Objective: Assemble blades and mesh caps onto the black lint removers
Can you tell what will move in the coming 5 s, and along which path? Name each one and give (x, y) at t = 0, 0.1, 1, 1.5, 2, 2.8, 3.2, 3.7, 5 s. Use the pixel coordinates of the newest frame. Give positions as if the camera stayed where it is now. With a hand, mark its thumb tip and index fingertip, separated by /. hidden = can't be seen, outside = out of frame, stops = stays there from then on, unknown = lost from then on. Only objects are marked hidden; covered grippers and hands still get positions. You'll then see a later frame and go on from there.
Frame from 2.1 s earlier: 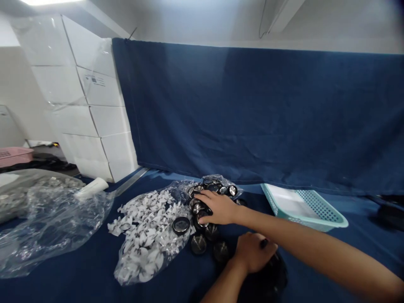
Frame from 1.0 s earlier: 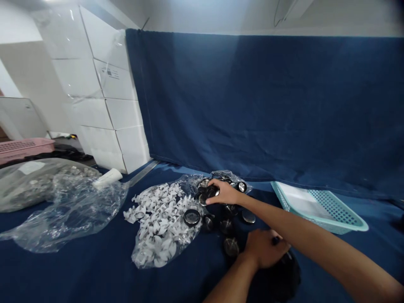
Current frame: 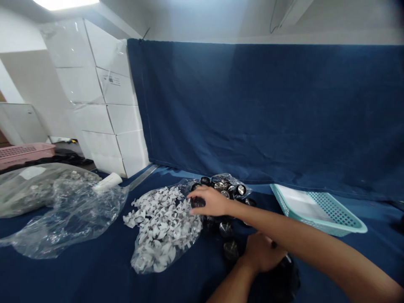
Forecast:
right hand: (191, 215)/(187, 198) (196, 199)/(195, 182) (211, 210)/(205, 204) (204, 228)/(200, 208) (211, 215)/(205, 203) (231, 264)/(215, 227) (231, 260)/(217, 237) (224, 246)/(214, 234) (218, 201)/(210, 186)

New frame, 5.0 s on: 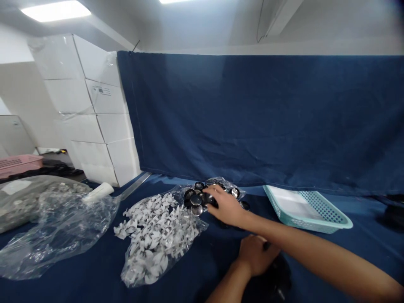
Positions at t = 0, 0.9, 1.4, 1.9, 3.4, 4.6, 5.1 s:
left hand: (275, 241)/(273, 247) (279, 245)/(278, 236) (279, 246)/(277, 232) (278, 249)/(269, 229) (279, 244)/(277, 248) (280, 246)/(277, 238) unknown
right hand: (210, 206)/(203, 192) (228, 232)/(220, 206) (224, 231)/(211, 210) (216, 245)/(201, 225) (214, 197)/(209, 184) (207, 222)/(203, 210) (205, 240)/(196, 227)

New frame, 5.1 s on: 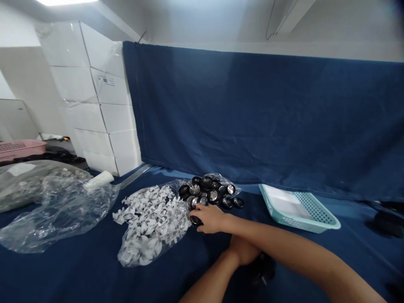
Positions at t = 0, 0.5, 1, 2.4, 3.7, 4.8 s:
black lint remover: (262, 265) (262, 264) (261, 263) (262, 265) (267, 256) (258, 234)
black-rimmed mesh cap: hidden hidden hidden hidden (257, 231) (250, 220)
right hand: (198, 231)/(191, 218) (193, 194)/(188, 184) (201, 196)/(195, 188) (205, 196)/(200, 181) (271, 240)/(261, 238) (280, 223)/(272, 236)

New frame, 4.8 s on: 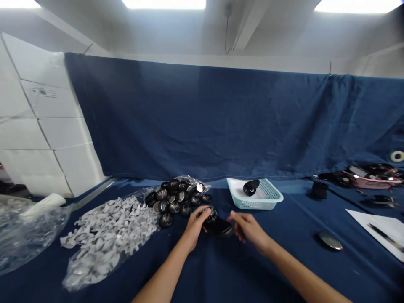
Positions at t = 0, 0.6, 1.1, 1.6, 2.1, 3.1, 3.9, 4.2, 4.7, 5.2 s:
black lint remover: (218, 225) (223, 240) (224, 242) (224, 241) (221, 242) (220, 237) (232, 255) (234, 256) (236, 263) (229, 256)
black lint remover with open head: (251, 187) (250, 185) (251, 184) (281, 239) (271, 257) (248, 237) stops
black-rimmed mesh cap: (211, 214) (219, 221) (220, 221) (219, 221) (218, 222) (213, 218) (219, 227) (221, 227) (225, 229) (227, 228)
left hand: (210, 210)/(213, 209) (226, 230)/(224, 221) (226, 230)/(224, 221) (224, 230)/(221, 218) (223, 233)/(221, 217) (215, 219)/(214, 211) (224, 236)/(226, 221) (227, 235)/(229, 222) (230, 238)/(233, 225) (231, 232)/(230, 221)
right hand: (233, 210)/(230, 224) (243, 188)/(244, 184) (249, 186)/(252, 182) (278, 236)/(269, 221) (253, 240)/(252, 237) (248, 247)/(248, 232) (237, 239)/(222, 256) (239, 239)/(224, 253) (244, 243)/(226, 240) (240, 246)/(241, 231)

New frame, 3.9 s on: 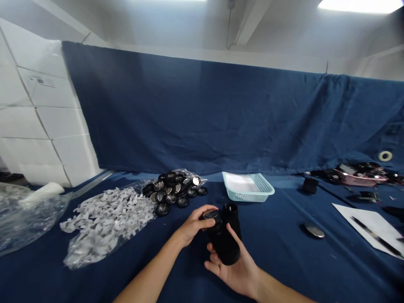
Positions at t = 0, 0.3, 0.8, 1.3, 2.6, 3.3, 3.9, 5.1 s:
black-rimmed mesh cap: (211, 215) (213, 214) (217, 216) (219, 216) (216, 220) (218, 222) (218, 223) (216, 220)
left hand: (215, 222)/(218, 210) (218, 221)/(221, 211) (221, 224)/(225, 213) (222, 219)/(222, 211) (230, 234)/(222, 219) (225, 244)/(224, 224) (224, 254)/(231, 212) (225, 239)/(219, 218)
right hand: (228, 225)/(213, 239) (229, 226)/(215, 237) (233, 229)/(217, 227) (229, 230)/(232, 219) (226, 251)/(222, 225) (228, 253)/(222, 223) (227, 251)/(225, 222) (227, 249)/(223, 224)

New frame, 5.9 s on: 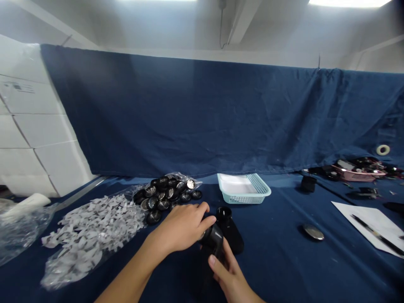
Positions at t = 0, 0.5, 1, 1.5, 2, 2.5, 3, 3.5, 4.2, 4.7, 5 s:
black lint remover: (209, 255) (208, 261) (212, 267) (212, 268) (211, 268) (212, 269) (211, 270) (211, 271) (209, 275) (210, 272) (210, 271)
black-rimmed mesh cap: (203, 231) (203, 227) (202, 224) (201, 223) (202, 225) (202, 226) (200, 223) (198, 223) (194, 226) (195, 232) (212, 236)
white blade rotor: hidden hidden (212, 236) (211, 237) (211, 237) (211, 239) (209, 242) (208, 243) (205, 251) (205, 247) hidden
left hand: (214, 216)/(208, 218) (214, 247)/(209, 224) (205, 240)/(213, 224) (208, 237)/(211, 229) (211, 241)/(211, 226) (212, 235)/(209, 225) (209, 231)/(206, 221) (206, 233)/(205, 222) (201, 244)/(203, 228) (201, 272)/(204, 229) (229, 263)/(212, 233)
right hand: (212, 258)/(213, 233) (215, 254)/(210, 232) (215, 253)/(206, 245) (211, 253)/(206, 246) (211, 257)/(205, 240) (210, 257)/(206, 242) (210, 258)/(206, 242) (209, 260)/(206, 242) (208, 268)/(204, 248) (208, 266)/(204, 243) (212, 262)/(210, 234)

